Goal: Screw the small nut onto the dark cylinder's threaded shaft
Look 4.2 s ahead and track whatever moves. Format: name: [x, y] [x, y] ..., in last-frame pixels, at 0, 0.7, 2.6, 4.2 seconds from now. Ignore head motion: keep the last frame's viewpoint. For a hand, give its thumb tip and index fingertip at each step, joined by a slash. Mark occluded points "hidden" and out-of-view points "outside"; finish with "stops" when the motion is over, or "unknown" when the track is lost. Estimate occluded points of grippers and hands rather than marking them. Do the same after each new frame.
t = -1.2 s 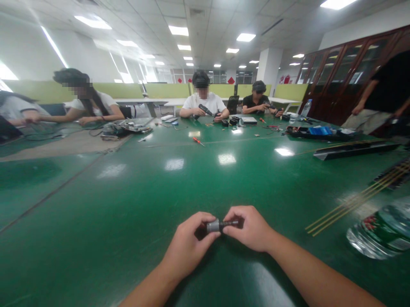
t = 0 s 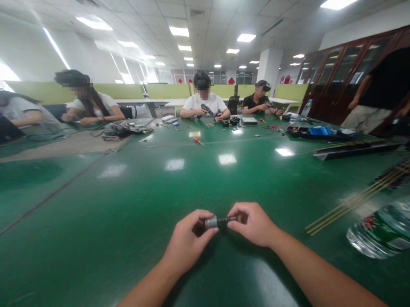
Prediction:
right hand: [230, 225]/[230, 223] [232, 222]/[233, 220] [232, 242]/[226, 233] unknown

